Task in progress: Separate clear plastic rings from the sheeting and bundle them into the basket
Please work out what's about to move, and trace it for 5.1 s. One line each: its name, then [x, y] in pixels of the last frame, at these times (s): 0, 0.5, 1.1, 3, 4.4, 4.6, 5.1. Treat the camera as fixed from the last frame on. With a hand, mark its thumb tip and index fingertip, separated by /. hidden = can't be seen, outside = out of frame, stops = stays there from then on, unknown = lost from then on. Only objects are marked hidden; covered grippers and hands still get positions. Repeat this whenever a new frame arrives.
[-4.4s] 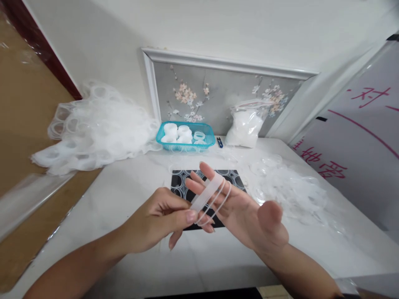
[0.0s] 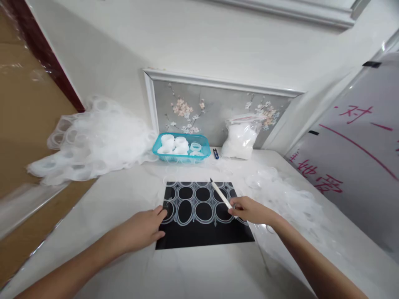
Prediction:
white-handled craft knife: [223, 196] [248, 208] [276, 206] [197, 192] [208, 159] [203, 189] [204, 195]
clear plastic ring sheet: [199, 198] [201, 196] [204, 211] [199, 210] stops
left hand: [162, 231]/[164, 226] [155, 214]/[152, 220] [154, 249]/[154, 256] [76, 196]/[102, 184] [173, 242]/[170, 211] [176, 235]/[174, 210] [188, 231]/[184, 208]
right hand: [230, 210]/[237, 213] [243, 212]/[243, 216] [262, 220]/[267, 233] [183, 205]/[184, 198] [194, 158]/[191, 160] [188, 190]/[186, 194] [188, 199]/[186, 204]

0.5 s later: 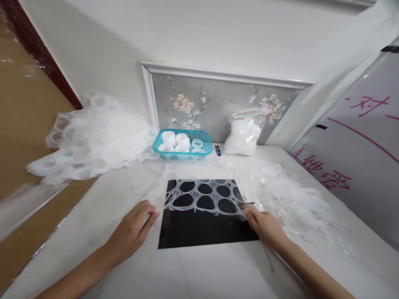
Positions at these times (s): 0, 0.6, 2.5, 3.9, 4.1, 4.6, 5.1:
white-handled craft knife: [252, 206] [282, 205] [199, 191] [210, 156] [205, 188] [206, 193] [195, 220]
clear plastic ring sheet: [203, 194] [206, 209] [201, 208] stops
left hand: [156, 214]/[153, 220] [156, 249]/[156, 256] [65, 202]/[96, 187] [175, 241]/[172, 209] [178, 234]/[175, 208] [190, 230]/[186, 207] [190, 230]/[186, 207]
right hand: [247, 210]/[246, 214] [267, 220]/[272, 232] [184, 204]/[186, 197] [196, 156]/[193, 158] [189, 189]/[188, 192] [189, 197]/[188, 202] [188, 207]/[181, 209]

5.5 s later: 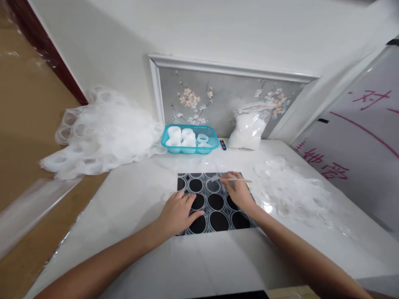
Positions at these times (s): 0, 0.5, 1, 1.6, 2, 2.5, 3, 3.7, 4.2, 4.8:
white-handled craft knife: [234, 180] [233, 185] [233, 194] [242, 184] [243, 185] [250, 172] [257, 183] [265, 176] [259, 184] [258, 184]
left hand: [203, 212]/[197, 197] [219, 214]/[212, 196] [219, 215]/[213, 197] [236, 211]/[228, 194] [235, 212]/[228, 195] [238, 223]/[226, 199] [252, 211]/[243, 192] stops
right hand: [224, 177]/[220, 179] [220, 187]/[220, 198] [218, 193]/[212, 195] [236, 183]/[232, 187] [235, 182]/[232, 189] [246, 175]/[238, 174] [251, 182]/[248, 190] [260, 176]/[251, 174] [254, 181]/[248, 185] [252, 183]/[246, 187]

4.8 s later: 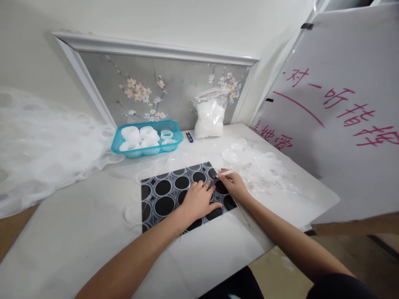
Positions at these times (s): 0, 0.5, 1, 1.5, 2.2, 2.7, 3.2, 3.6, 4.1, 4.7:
white-handled craft knife: [224, 174] [225, 191] [235, 161] [245, 134] [250, 128] [256, 129] [256, 128] [241, 129] [212, 176] [208, 179]
thin bundle of clear rings: hidden hidden hidden hidden [203, 163] [217, 164] [218, 166] hidden hidden hidden
left hand: [222, 205]/[215, 187] [223, 205]/[215, 188] [221, 205]/[214, 188] [221, 205]/[214, 188] [188, 153]/[206, 159] [174, 153]/[211, 165] [176, 162]/[216, 171] [188, 157]/[204, 160] [208, 211]/[201, 192] [208, 213]/[200, 192]

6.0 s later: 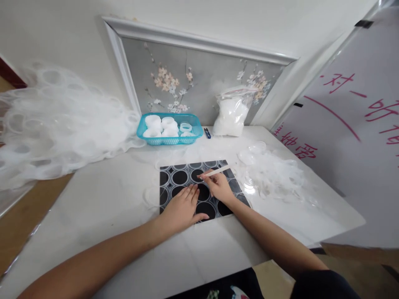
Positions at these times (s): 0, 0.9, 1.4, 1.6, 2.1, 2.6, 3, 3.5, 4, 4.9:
white-handled craft knife: [214, 172] [214, 176] [236, 145] [231, 156] [220, 155] [202, 169] [197, 173] [196, 176] [198, 165] [169, 178]
left hand: [209, 217]/[200, 191] [210, 214]/[200, 191] [206, 210]/[197, 190] [212, 225]/[208, 199] [213, 282]/[225, 262] [186, 226]/[178, 211] [187, 222]/[178, 201] [188, 223]/[179, 201] [183, 240]/[176, 205] [186, 220]/[173, 198]
right hand: [201, 175]/[199, 179] [199, 180]/[196, 183] [229, 142]/[228, 145] [226, 152]/[228, 155] [209, 155]/[207, 159] [184, 172]/[184, 176] [179, 179]/[178, 183] [179, 182]/[179, 186] [191, 164]/[189, 164] [160, 185]/[162, 188]

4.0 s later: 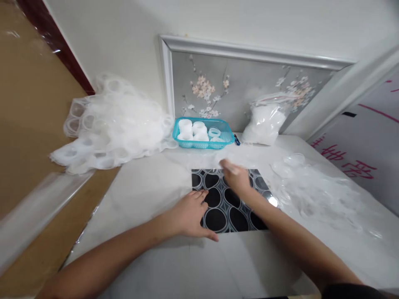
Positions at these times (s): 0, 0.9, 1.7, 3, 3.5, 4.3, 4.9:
white-handled craft knife: [231, 169] [204, 178] hidden [346, 157] [358, 157] outside [364, 170]
thin bundle of clear rings: hidden hidden hidden [294, 170] [307, 180] [328, 183] [310, 187]
left hand: [218, 242]/[207, 206] [219, 223]/[204, 199] [222, 232]/[206, 202] [294, 180]/[274, 173] [300, 191]/[281, 204] [300, 204]/[297, 207] [298, 192]/[281, 207]
right hand: [224, 167]/[221, 167] [196, 184]/[196, 187] [203, 162]/[200, 162] [334, 160]/[322, 170] [354, 154]/[344, 164] outside [364, 158]/[347, 171]

